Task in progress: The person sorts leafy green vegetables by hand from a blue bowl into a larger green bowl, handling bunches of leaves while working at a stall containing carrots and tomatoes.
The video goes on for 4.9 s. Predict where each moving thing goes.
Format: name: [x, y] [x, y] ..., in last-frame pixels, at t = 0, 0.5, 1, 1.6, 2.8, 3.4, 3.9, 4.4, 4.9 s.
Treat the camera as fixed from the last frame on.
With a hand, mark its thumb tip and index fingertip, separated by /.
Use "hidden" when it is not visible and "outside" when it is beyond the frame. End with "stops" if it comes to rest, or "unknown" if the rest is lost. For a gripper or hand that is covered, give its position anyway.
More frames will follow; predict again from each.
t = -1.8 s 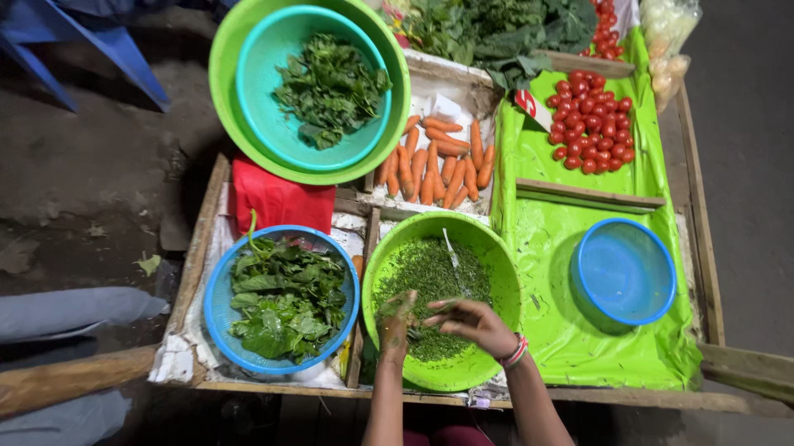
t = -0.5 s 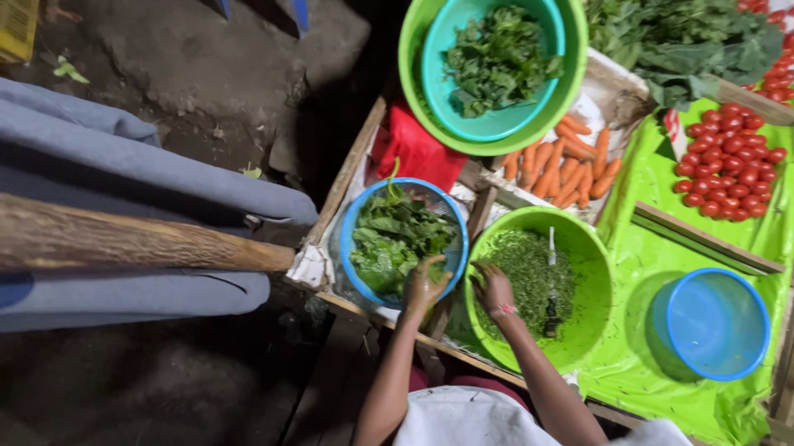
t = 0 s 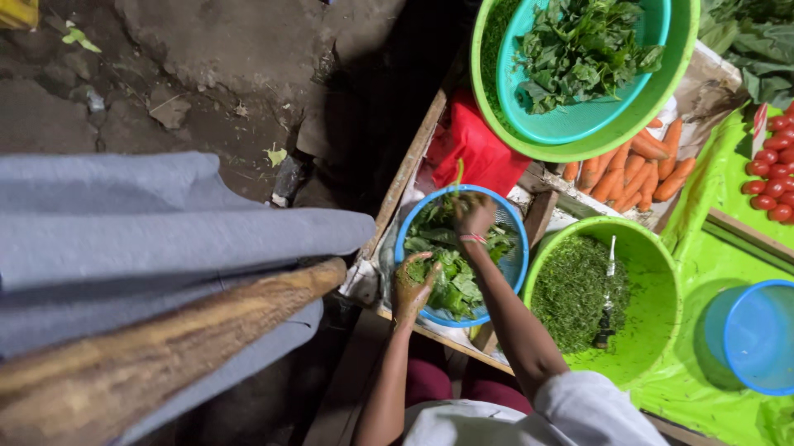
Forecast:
bunch of leafy greens: [449, 263] [452, 269] [466, 263] [445, 273] [464, 255] [460, 265] [442, 259] [454, 260] [464, 260]
left hand: [439, 265]/[427, 255] [437, 265]/[428, 258] [453, 267]/[448, 262] [439, 258]/[422, 258] [447, 211]/[436, 202] [449, 295]/[468, 278] [434, 261]/[429, 256] [457, 264]/[451, 262] [459, 282]/[456, 261]
right hand: [456, 198]/[465, 194] [448, 239]/[456, 225] [501, 262]/[500, 263] [460, 271]/[461, 265] [485, 258]/[487, 257] [529, 263]/[527, 267] [440, 257]/[451, 251] [465, 270]/[465, 268] [471, 252]/[473, 257]

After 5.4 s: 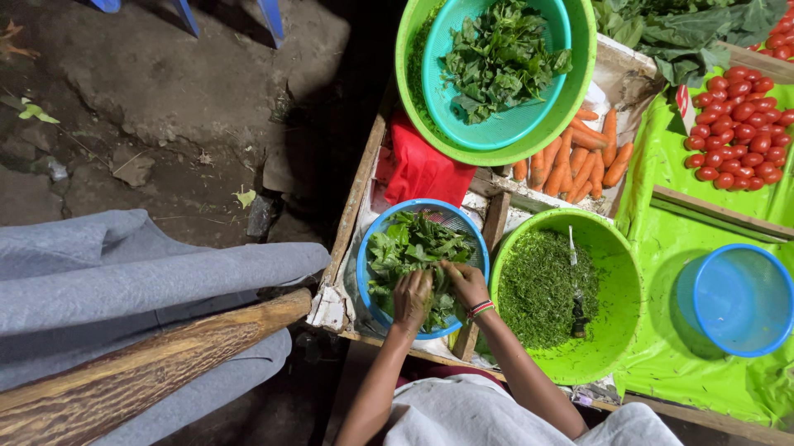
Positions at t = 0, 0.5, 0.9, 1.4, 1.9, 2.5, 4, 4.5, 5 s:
bunch of leafy greens: [428, 275] [420, 276] [415, 273] [415, 267] [407, 270] [405, 268] [408, 271] [425, 269] [419, 273]
green leaf stalk: hidden hidden hidden hidden hidden hidden [396, 244] [406, 246] [415, 248]
left hand: [430, 286]/[430, 271] [411, 271]/[409, 269] [418, 263]/[411, 260] [423, 258]/[415, 253] [406, 254]/[395, 257] [365, 242]/[380, 244] [396, 234]/[391, 245] [418, 231]/[410, 242] [399, 232]/[404, 237]
right hand: [446, 264]/[440, 275] [475, 257]/[469, 254] [441, 257]/[438, 247] [433, 265]/[432, 256] [457, 247]/[451, 243] [418, 279]/[424, 270] [420, 279]/[420, 272] [447, 288]/[442, 278] [425, 269]/[424, 256]

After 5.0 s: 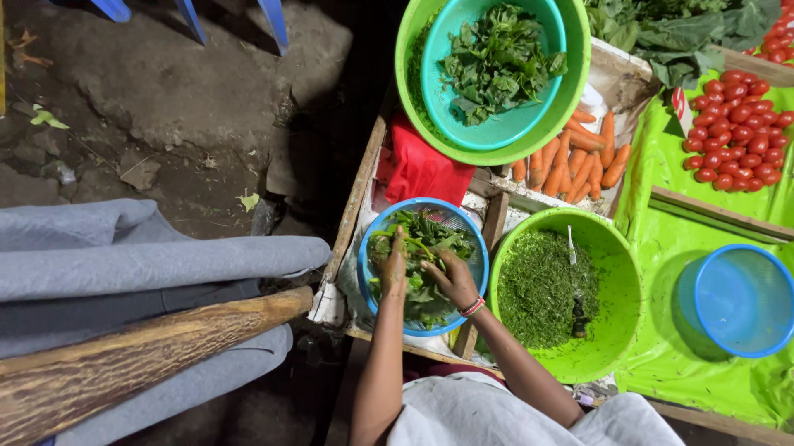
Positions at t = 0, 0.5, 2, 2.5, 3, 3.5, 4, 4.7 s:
bunch of leafy greens: [419, 270] [432, 292] [432, 250] [434, 276] [408, 268] [402, 289] [405, 272] [624, 330]
green leaf stalk: [416, 245] [310, 185] hidden hidden hidden hidden hidden hidden
left hand: [400, 230]/[405, 235] [332, 193]/[343, 195] [441, 237]/[439, 234] [428, 276]/[432, 276] [429, 271]/[411, 243] [409, 281]/[404, 269] [425, 264]/[414, 259] [639, 318]/[631, 311]
right hand: [425, 265]/[424, 252] [435, 279]/[432, 281] [442, 248]/[446, 229] [444, 252]/[445, 248] [435, 271]/[421, 228] [421, 281]/[419, 235] [484, 296]/[489, 278] [652, 306]/[618, 312]

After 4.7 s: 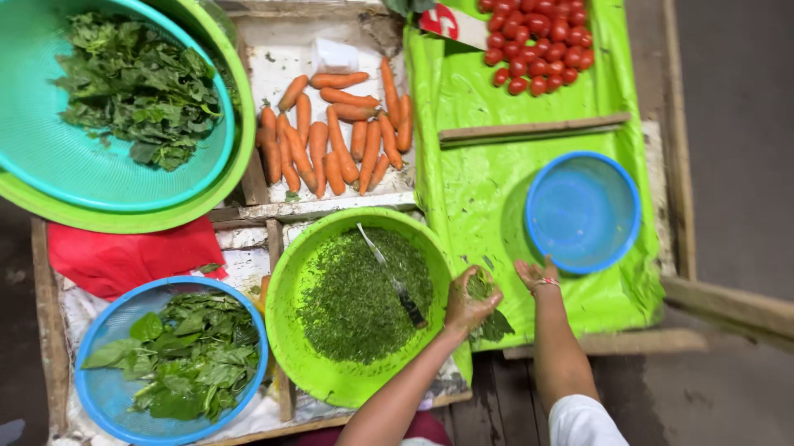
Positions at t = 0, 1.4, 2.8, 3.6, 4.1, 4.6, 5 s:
bunch of leafy greens: [484, 304] [324, 312] [229, 342] [228, 346] [244, 337] [249, 344] [209, 354]
left hand: [498, 286]/[489, 280] [326, 286]/[317, 285] [244, 326]/[235, 325] [234, 329]/[225, 327] [249, 318]/[243, 319] [273, 323]/[268, 315] [215, 340]/[210, 330]
right hand: [552, 244]/[527, 256] [367, 227]/[364, 234] [256, 296]/[258, 279] [321, 321]/[298, 314] [300, 278]/[299, 271] [248, 325]/[236, 307] [253, 319]/[251, 308]

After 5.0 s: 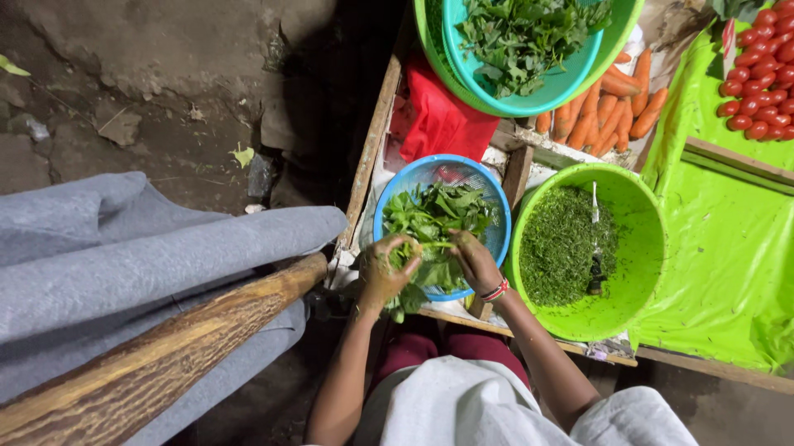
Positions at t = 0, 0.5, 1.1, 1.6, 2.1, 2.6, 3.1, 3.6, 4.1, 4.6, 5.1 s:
bunch of leafy greens: [403, 266] [424, 286] [402, 240] [409, 226] [399, 229] [418, 249] [406, 228] [419, 227] [428, 253] [420, 256] [391, 274]
left hand: [423, 254]/[417, 244] [437, 271]/[429, 263] [427, 222]/[420, 214] [436, 228]/[433, 218] [429, 228]/[429, 219] [445, 248]/[444, 239] [422, 218]/[428, 217] [439, 218]/[430, 207] [443, 246]/[434, 235] [443, 265]/[419, 223] [401, 259]/[400, 253]
right hand: [452, 246]/[449, 237] [482, 228]/[470, 233] [435, 227]/[440, 217] [447, 229]/[452, 226] [469, 235]/[467, 224] [458, 231]/[461, 229] [470, 233]/[465, 233] [440, 242]/[437, 208] [450, 217]/[455, 215] [460, 256]/[433, 209] [395, 217]/[399, 211]

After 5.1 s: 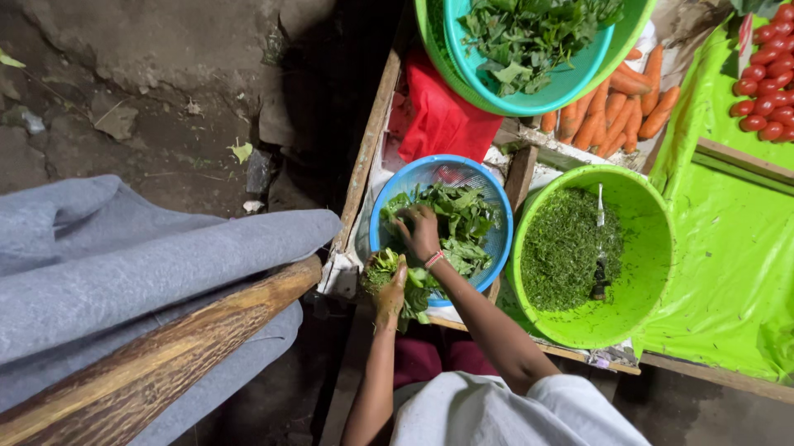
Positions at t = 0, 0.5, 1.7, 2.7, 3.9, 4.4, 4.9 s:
bunch of leafy greens: [395, 279] [399, 276] [392, 278] [388, 272] [397, 246] [440, 236] [424, 249]
left hand: [404, 263]/[403, 257] [427, 270]/[408, 248] [405, 261]/[390, 251] [401, 256]/[385, 246] [392, 220]/[388, 239] [420, 211]/[429, 210] [433, 243]/[420, 228]
right hand: [398, 222]/[402, 215] [421, 264]/[419, 254] [411, 229]/[419, 221] [465, 214]/[464, 203] [439, 271]/[438, 254] [452, 269]/[453, 252] [466, 245]/[464, 233]

